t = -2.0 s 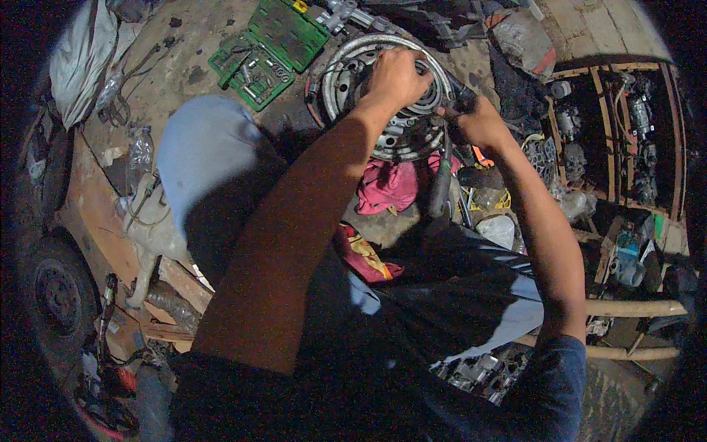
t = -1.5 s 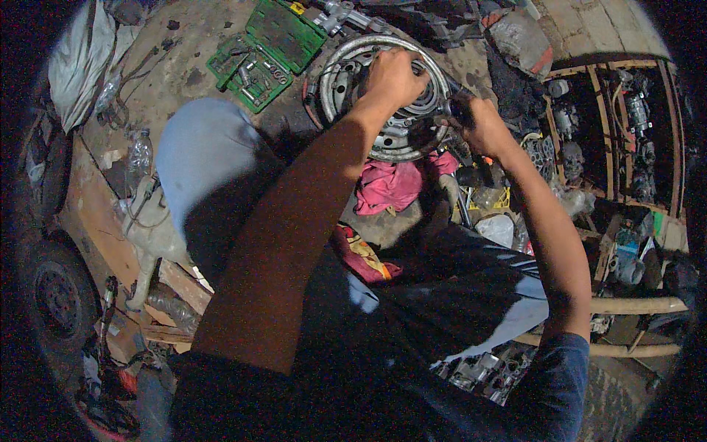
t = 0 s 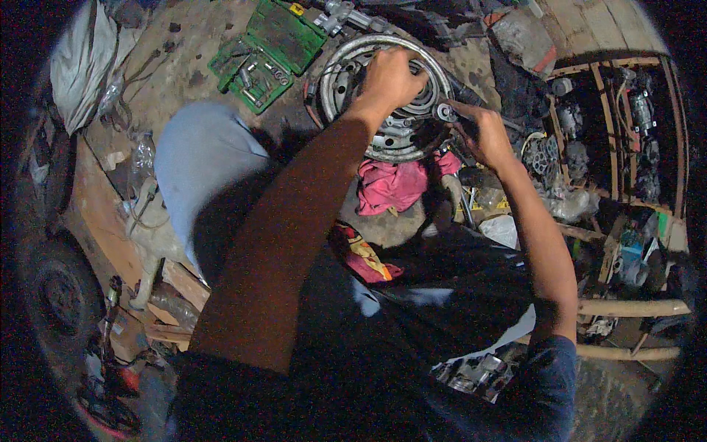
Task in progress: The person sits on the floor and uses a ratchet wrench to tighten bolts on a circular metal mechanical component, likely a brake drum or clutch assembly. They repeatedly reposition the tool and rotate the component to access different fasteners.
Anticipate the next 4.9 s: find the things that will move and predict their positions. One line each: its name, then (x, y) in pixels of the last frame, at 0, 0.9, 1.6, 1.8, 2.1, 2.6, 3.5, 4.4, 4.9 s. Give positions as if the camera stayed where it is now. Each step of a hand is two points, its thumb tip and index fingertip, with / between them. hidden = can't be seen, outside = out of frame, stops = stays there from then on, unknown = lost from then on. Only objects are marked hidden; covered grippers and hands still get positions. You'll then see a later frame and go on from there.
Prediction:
ratchet wrench with green-black grip: (476, 135) (491, 123) (474, 141) (476, 129) (433, 160) (475, 115) (476, 123) (482, 114) (465, 109)
left hand: (430, 72)/(420, 55) (436, 119)/(449, 100) (433, 111)/(443, 92) (433, 99)/(441, 84) (403, 86)/(418, 63) (412, 82)/(423, 63) stops
right hand: (459, 129)/(456, 106) (442, 126)/(451, 116) (487, 155)/(483, 153) (492, 143)/(487, 139) (434, 192)/(428, 188) (491, 119)/(490, 112) (488, 131)/(487, 124) (445, 119)/(443, 98) (460, 115)/(449, 107)

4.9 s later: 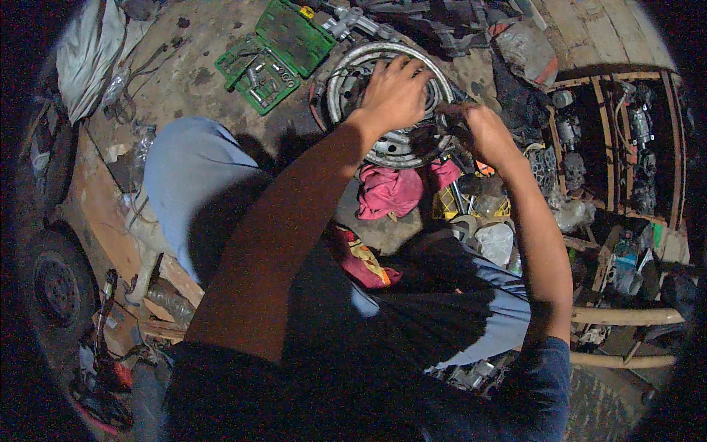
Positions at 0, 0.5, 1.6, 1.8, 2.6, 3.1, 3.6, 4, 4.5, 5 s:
ratchet wrench with green-black grip: (468, 119) (476, 122) (467, 155) (484, 134) (483, 126) (486, 128) (486, 129) (473, 153) (474, 145) (478, 143)
right hand: (464, 125)/(454, 117) (466, 130)/(459, 109) (445, 132)/(453, 114) (442, 133)/(450, 110) (441, 130)/(456, 116) (444, 131)/(456, 114) (444, 132)/(454, 113) (439, 129)/(460, 118) (448, 135)/(453, 131) (459, 125)/(454, 108)

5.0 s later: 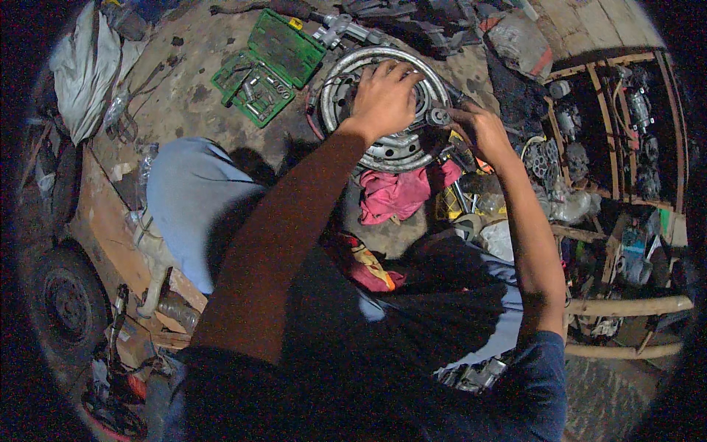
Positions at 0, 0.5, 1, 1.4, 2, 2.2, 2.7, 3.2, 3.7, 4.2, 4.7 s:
ratchet wrench with green-black grip: (473, 140) (475, 140) (453, 165) (460, 102) (470, 122) (472, 129) (472, 133) (472, 134) (470, 140) (460, 101) (466, 111)
right hand: (452, 124)/(446, 107) (456, 132)/(457, 119) (423, 143)/(435, 115) (459, 123)/(442, 106) (461, 120)/(459, 119) (458, 135)/(457, 123) (462, 139)/(462, 126) (465, 130)/(467, 128) (460, 130)/(459, 117) (458, 113)/(456, 112) (456, 117)/(455, 107)

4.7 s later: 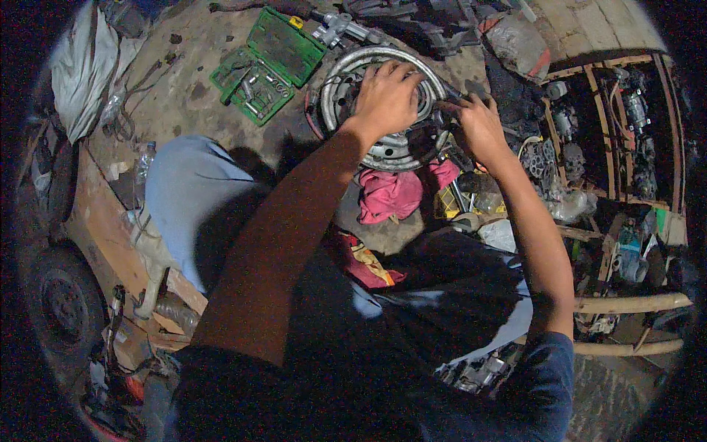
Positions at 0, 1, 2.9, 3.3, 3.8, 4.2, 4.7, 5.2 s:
ratchet wrench with green-black grip: (468, 113) (473, 134) (477, 128) (467, 120) (466, 112) (467, 130) (468, 129) (475, 124)
right hand: (459, 119)/(458, 109) (450, 134)/(459, 120) (448, 133)/(448, 112) (452, 131)/(444, 110) (458, 125)/(450, 106) (453, 135)/(452, 130) (445, 130)/(447, 110) (440, 132)/(439, 105)

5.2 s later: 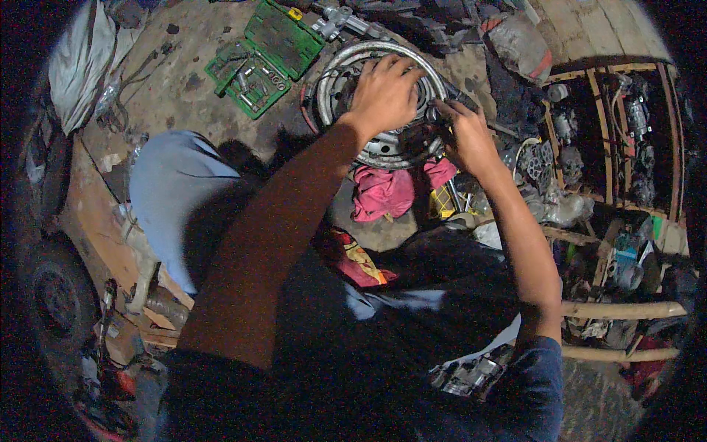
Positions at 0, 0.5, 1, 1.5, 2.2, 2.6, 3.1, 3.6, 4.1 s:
ratchet wrench with green-black grip: (475, 123) (477, 122) (477, 123) (478, 124) (479, 125) (481, 126) (482, 127) (469, 137) (463, 151)
left hand: (414, 89)/(421, 70) (414, 90)/(422, 70) (413, 89)/(422, 70) (414, 91)/(422, 71) (427, 110)/(435, 97) (426, 121)/(446, 100) (429, 125)/(447, 108) (413, 85)/(426, 75) (412, 86)/(420, 74)
right hand: (439, 130)/(439, 103) (456, 125)/(454, 94) (453, 133)/(455, 100) (456, 134)/(458, 104) (431, 125)/(451, 111) (426, 124)/(455, 105) (440, 134)/(459, 112) (478, 155)/(472, 134) (468, 163)/(468, 144)

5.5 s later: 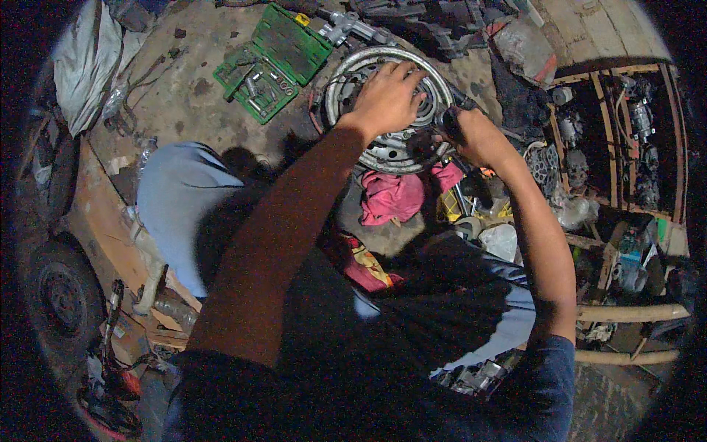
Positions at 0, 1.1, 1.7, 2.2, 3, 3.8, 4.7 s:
ratchet wrench with green-black grip: (472, 139) (469, 112) (473, 128) (469, 110) (482, 129) stops
right hand: (454, 135)/(453, 117) (462, 139)/(446, 109) (448, 135)/(449, 111) (453, 131)/(447, 106) (435, 131)/(449, 123) (445, 132)/(453, 111) (433, 132)/(449, 124)

